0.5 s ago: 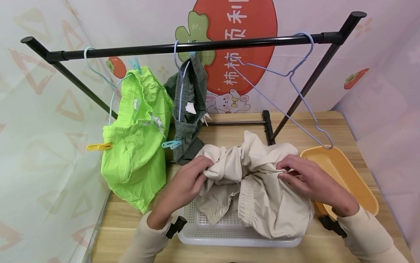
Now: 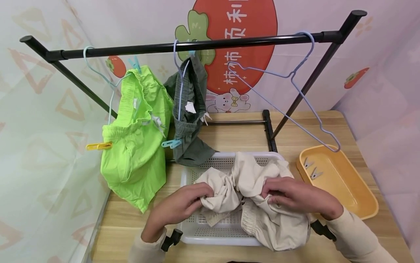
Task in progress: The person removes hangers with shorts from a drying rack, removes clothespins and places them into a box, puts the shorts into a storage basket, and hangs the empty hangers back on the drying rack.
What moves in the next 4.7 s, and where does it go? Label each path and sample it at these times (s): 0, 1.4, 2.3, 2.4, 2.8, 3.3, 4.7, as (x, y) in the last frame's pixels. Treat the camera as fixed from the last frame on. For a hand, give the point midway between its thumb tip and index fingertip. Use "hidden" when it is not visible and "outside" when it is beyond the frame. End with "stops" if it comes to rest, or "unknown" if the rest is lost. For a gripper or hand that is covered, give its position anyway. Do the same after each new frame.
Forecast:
beige shorts: (255, 197) (243, 195) (231, 197) stops
teal clothespin: (171, 144) (171, 144) (171, 144) (171, 144) (171, 144) (171, 144) (227, 127)
teal clothespin: (192, 54) (192, 54) (192, 54) (192, 54) (192, 54) (192, 54) (157, 61)
left hand: (210, 201) (182, 187) (183, 181) stops
right hand: (267, 202) (270, 189) (254, 172) (246, 167) (207, 149) (185, 144) (224, 131)

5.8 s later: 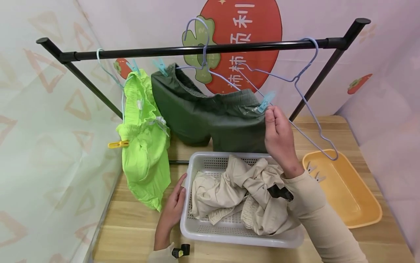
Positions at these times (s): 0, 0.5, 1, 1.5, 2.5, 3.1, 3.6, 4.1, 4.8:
dark green shorts: (210, 115) (230, 115) (246, 126) (250, 144) (251, 178) (256, 182) stops
blue wire hanger: (206, 72) (232, 64) (256, 75) (288, 76) (262, 146) (261, 160) (260, 160) stops
teal clothespin: (265, 103) (300, 100) (333, 110) (371, 117) (324, 160) (326, 163) (325, 164) (321, 165) (319, 168)
teal clothespin: (161, 68) (177, 64) (184, 73) (179, 76) (207, 140) (204, 158) (204, 159) (204, 162) (205, 164)
left hand: (185, 183) (185, 183) (186, 182) (185, 184) (181, 189) (184, 171) (198, 166) (197, 171) (198, 171)
right hand: (266, 113) (299, 112) (329, 122) (365, 130) (327, 172) (329, 175) (329, 176) (323, 176) (328, 167)

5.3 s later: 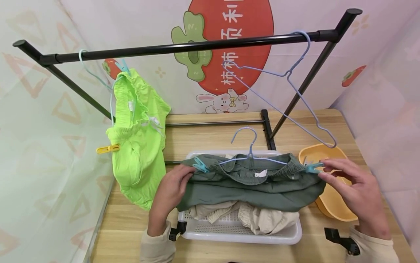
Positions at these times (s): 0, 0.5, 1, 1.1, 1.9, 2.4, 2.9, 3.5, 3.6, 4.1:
teal clothespin: (314, 168) (318, 167) (338, 160) (339, 162) hidden hidden hidden hidden hidden hidden
right hand: (325, 170) (334, 165) (349, 162) (349, 163) (305, 169) (223, 174) (196, 165) (193, 169) stops

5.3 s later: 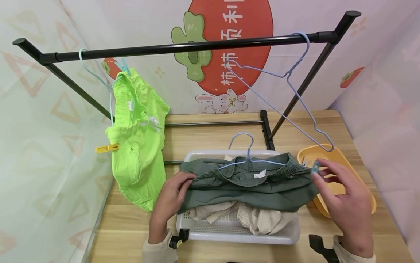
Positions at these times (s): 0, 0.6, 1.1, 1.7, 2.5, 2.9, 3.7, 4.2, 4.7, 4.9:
blue wire hanger: (249, 161) (249, 161) (250, 161) (251, 162) (245, 168) (244, 168) (233, 165) (230, 159) (242, 167) (247, 177)
teal clothespin: (316, 169) (335, 175) hidden hidden hidden hidden hidden hidden hidden hidden
right hand: (319, 168) (336, 175) (331, 170) (316, 173) (317, 173) (316, 173) (330, 179) (334, 180) (315, 187) (309, 191)

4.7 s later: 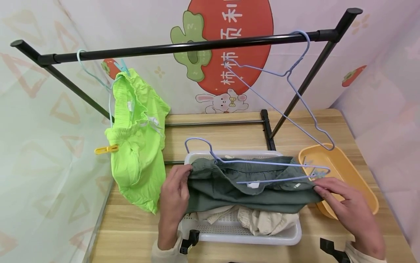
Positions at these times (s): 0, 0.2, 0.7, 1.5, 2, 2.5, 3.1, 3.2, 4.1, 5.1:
blue wire hanger: (243, 167) (248, 178) (252, 182) (272, 183) (295, 178) (311, 137) (278, 86) (273, 86) (257, 91) (257, 91)
left hand: (190, 171) (194, 173) (203, 178) (204, 182) (198, 183) (200, 193) (207, 202) (207, 204) (200, 196) (203, 209)
right hand: (317, 187) (310, 192) (320, 194) (343, 194) (374, 193) (367, 179) (322, 134) (316, 130) (309, 144) (293, 186)

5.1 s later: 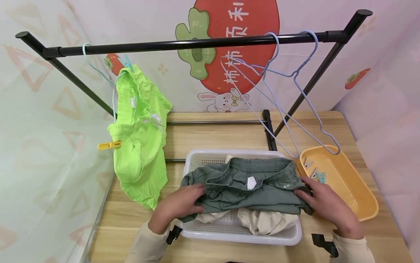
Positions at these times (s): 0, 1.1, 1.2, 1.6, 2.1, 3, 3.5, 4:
dark green shorts: (246, 188) (244, 185) (244, 185) (241, 184) (241, 186) (238, 186) stops
left hand: (204, 207) (223, 207) (223, 205) (220, 201) (223, 188) (217, 186) (207, 182) (180, 185)
right hand: (294, 187) (264, 207) (264, 206) (270, 193) (275, 180) (259, 185) (261, 180) (260, 174)

